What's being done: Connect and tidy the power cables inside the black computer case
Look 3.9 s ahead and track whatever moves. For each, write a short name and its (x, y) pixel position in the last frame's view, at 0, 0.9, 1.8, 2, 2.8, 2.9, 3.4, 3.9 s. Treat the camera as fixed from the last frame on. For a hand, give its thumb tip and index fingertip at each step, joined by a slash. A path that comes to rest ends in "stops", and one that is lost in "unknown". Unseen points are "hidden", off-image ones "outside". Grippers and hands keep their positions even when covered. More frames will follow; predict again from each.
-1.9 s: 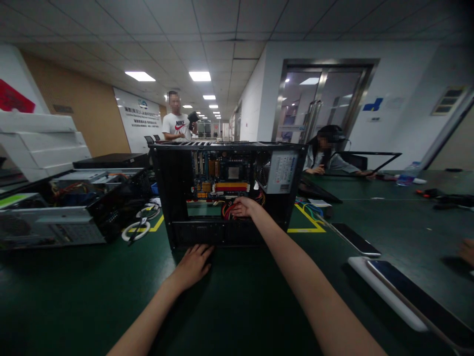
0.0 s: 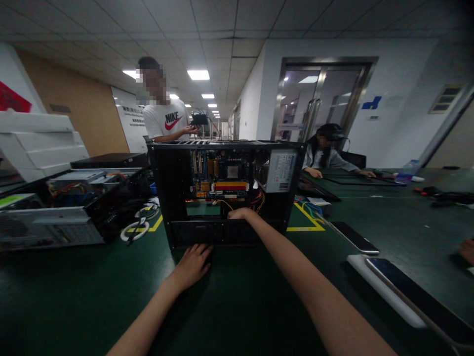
red, orange and black power cable bundle: (233, 217) (227, 210) (229, 210) (229, 210) (229, 210) (228, 210) (238, 210) (242, 206)
right hand: (230, 226)/(230, 226) (225, 205)/(227, 204) (234, 202)/(234, 201) (234, 201)/(234, 201) (234, 201)/(233, 201) (234, 201)/(233, 201) (234, 205)/(234, 204) (242, 200)/(238, 198)

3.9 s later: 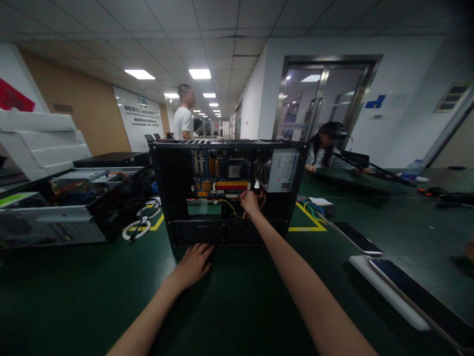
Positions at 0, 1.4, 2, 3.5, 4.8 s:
red, orange and black power cable bundle: (244, 206) (234, 216) (230, 212) stops
right hand: (244, 200)/(239, 198) (231, 225)/(231, 224) (225, 213)/(226, 212) (236, 204)/(235, 203) (235, 201)/(235, 200)

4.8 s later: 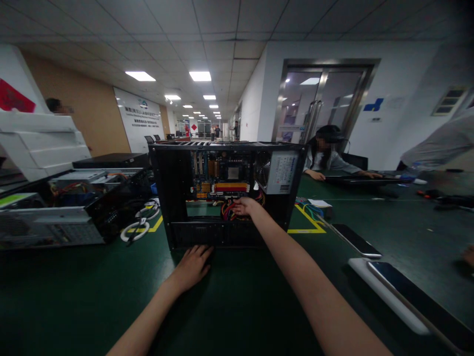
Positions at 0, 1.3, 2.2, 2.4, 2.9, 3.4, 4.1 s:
red, orange and black power cable bundle: (229, 212) (245, 209) (233, 217) (233, 217) (233, 217) (229, 214) (230, 212)
right hand: (234, 203)/(234, 202) (239, 200)/(238, 200) (229, 227)/(227, 227) (230, 227)/(228, 228) (230, 227)/(230, 228) (227, 220)/(227, 218) (234, 205)/(234, 204)

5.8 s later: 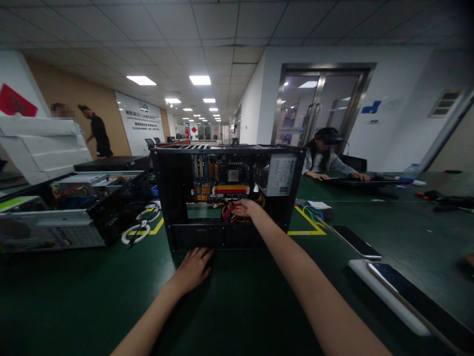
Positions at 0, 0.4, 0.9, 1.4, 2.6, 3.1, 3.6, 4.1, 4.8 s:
red, orange and black power cable bundle: (229, 213) (228, 213) (239, 211) (239, 211) (233, 219) (229, 216) stops
right hand: (235, 204)/(234, 204) (235, 204)/(234, 204) (234, 202)/(234, 204) (230, 209)/(228, 210) (228, 228)/(229, 228) (223, 216)/(226, 220) (229, 206)/(230, 202) (235, 205)/(234, 205) (236, 204)/(235, 203)

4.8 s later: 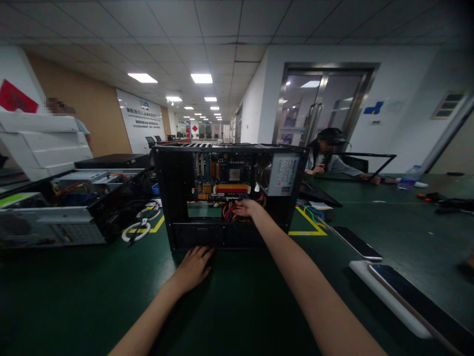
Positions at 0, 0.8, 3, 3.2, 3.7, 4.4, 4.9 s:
right hand: (237, 203)/(235, 202) (237, 202)/(236, 201) (232, 229)/(230, 231) (233, 231)/(231, 232) unknown

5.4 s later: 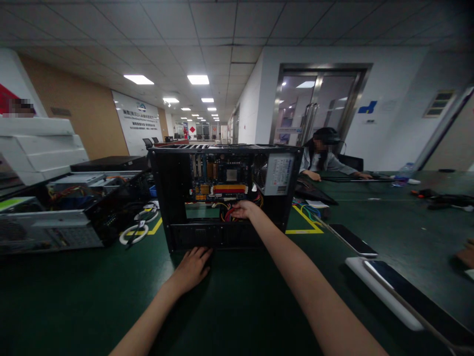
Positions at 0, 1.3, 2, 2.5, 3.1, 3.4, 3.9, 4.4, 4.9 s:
red, orange and black power cable bundle: (230, 213) (228, 213) (241, 210) (240, 211) (231, 217) (231, 218) (231, 219) (228, 215) (227, 212)
right hand: (234, 208)/(233, 206) (233, 205)/(232, 203) (241, 197)/(239, 198) (235, 203)/(233, 204) (228, 225)/(226, 227) (229, 229)/(227, 230) (229, 230)/(229, 232) (226, 221)/(226, 221) (227, 209)/(227, 205)

